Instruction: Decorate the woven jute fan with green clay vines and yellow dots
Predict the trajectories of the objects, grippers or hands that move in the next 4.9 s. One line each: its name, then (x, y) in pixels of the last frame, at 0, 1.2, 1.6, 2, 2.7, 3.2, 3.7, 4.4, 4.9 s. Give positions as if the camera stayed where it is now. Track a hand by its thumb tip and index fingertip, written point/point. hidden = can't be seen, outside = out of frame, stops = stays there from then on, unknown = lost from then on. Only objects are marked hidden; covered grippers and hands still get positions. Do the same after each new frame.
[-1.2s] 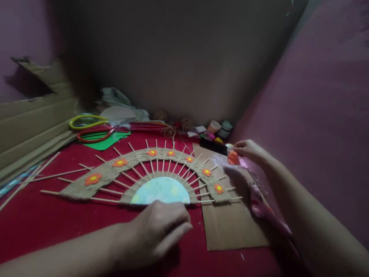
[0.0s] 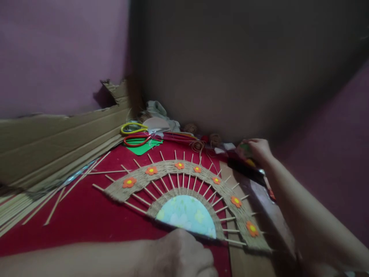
bag of green clay: (244, 148) (241, 210) (238, 211) (238, 211) (235, 213) (235, 216) (222, 212) (228, 228) (227, 225)
left hand: outside (233, 226)/(229, 222) (230, 224)/(226, 226) (226, 216)/(223, 226) (225, 221)/(223, 225) (225, 221)/(221, 229) (231, 231)/(224, 242) (219, 228)/(217, 237) (213, 215)/(211, 218)
right hand: (244, 139)/(243, 140) (243, 209)/(239, 189) (239, 209)/(236, 190) (240, 210)/(236, 191) (237, 210)/(234, 191) (237, 213)/(236, 196) (235, 237)/(232, 240) (220, 248)/(225, 209) (222, 226)/(218, 203)

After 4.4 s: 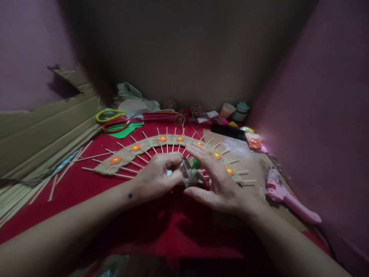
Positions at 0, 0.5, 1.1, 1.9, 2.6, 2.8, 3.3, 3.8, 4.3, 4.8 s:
bag of green clay: (193, 169) (196, 169) (196, 171) (196, 167) (195, 169) (196, 168) (204, 165) (206, 162) (201, 166) (197, 170)
left hand: (186, 172)/(186, 178) (183, 165)/(182, 168) (189, 172)/(191, 173) (193, 171)/(197, 167) (190, 173)/(194, 175) (190, 170)/(193, 173) (185, 157)/(183, 161) (182, 154)/(181, 151) (185, 164)/(190, 163) (190, 171)/(196, 168)
right hand: (189, 185)/(185, 154) (194, 172)/(187, 156) (188, 184)/(189, 156) (194, 171)/(197, 162) (192, 175)/(194, 165) (193, 173)/(196, 165) (199, 167)/(205, 160) (206, 160)/(208, 154) (198, 167)/(200, 160) (194, 171)/(195, 164)

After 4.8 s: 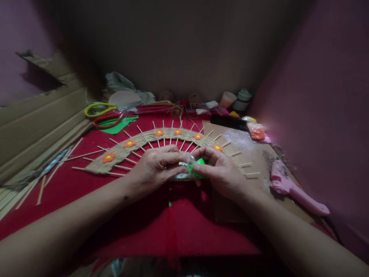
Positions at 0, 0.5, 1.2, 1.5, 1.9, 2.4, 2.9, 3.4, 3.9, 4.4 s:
bag of green clay: (196, 166) (197, 165) (202, 160) (209, 153) (238, 128) (232, 122) (235, 128) stops
small piece of green clay: hidden (189, 166) (177, 153) (174, 152) (177, 150) hidden hidden hidden hidden hidden
woven jute fan with orange flowers: (163, 145) (163, 145) (163, 145) (163, 145) (163, 145) (163, 145) (163, 145) (156, 138) (155, 141) (161, 146)
left hand: (188, 167)/(195, 163) (187, 168)/(194, 166) (179, 152)/(178, 148) (175, 152)/(180, 148) (177, 152)/(182, 149) (184, 161)/(178, 158) (178, 142)/(179, 147) (182, 156)/(185, 153) (185, 152)/(179, 165) (190, 168)/(186, 172)
right hand: (192, 167)/(194, 159) (193, 167)/(195, 159) (198, 160)/(201, 152) (208, 150)/(211, 143) (234, 124)/(240, 121) (230, 113)/(231, 114) (225, 165)/(220, 141) (221, 165)/(215, 146) (213, 157)/(207, 143) (220, 155)/(214, 146)

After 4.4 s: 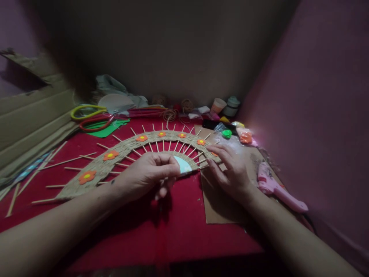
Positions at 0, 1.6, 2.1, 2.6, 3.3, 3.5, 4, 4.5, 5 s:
small piece of green clay: hidden (245, 168) (252, 170) hidden hidden hidden hidden hidden (221, 185)
left hand: (181, 170)/(177, 175) (207, 194)/(204, 195) (233, 254)/(239, 222) (225, 244)/(228, 245) (225, 246)/(224, 248) (225, 245)/(224, 249) (221, 228)/(224, 228) (221, 224)/(218, 186) (219, 210)/(213, 179)
right hand: (211, 158)/(205, 149) (245, 165)/(240, 162) (250, 169)/(250, 164) (222, 185)/(216, 183) (226, 195)/(217, 186) (216, 198)/(211, 180) (223, 208)/(219, 181) (224, 212)/(219, 184) (221, 215)/(220, 180)

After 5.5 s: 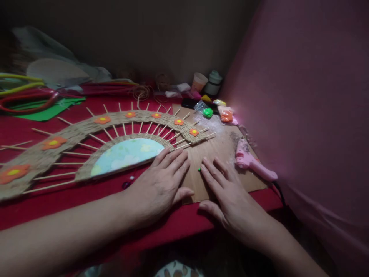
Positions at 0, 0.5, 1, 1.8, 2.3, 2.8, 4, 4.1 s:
small piece of green clay: (199, 169) (198, 160) (199, 162) (197, 160) (200, 171) (199, 167) (198, 163) (198, 162)
left hand: (193, 190)/(190, 162) (192, 187)/(190, 169) (209, 191)/(200, 156) (202, 191)/(199, 160) (208, 187)/(199, 153) (200, 179)/(194, 150) (208, 215)/(206, 168) (204, 193)/(198, 157)
right hand: (197, 198)/(199, 164) (196, 179)/(197, 151) (198, 185)/(199, 156) (195, 184)/(198, 156) (195, 183)/(198, 154) (190, 181)/(195, 150) (200, 197)/(203, 166) (198, 185)/(203, 157)

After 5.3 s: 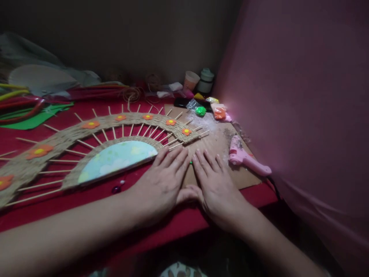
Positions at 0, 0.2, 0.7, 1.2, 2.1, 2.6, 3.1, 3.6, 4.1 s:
left hand: (200, 199)/(193, 161) (198, 190)/(188, 156) (205, 209)/(197, 165) (203, 202)/(194, 162) (198, 196)/(188, 155) (195, 185)/(186, 150) (192, 179)/(187, 149) (189, 176)/(186, 147) (194, 187)/(190, 157)
right hand: (189, 188)/(193, 160) (189, 181)/(196, 154) (189, 192)/(195, 162) (189, 187)/(194, 160) (183, 181)/(193, 152) (174, 198)/(186, 161) (171, 191)/(181, 157) (171, 188)/(179, 155) (186, 189)/(192, 158)

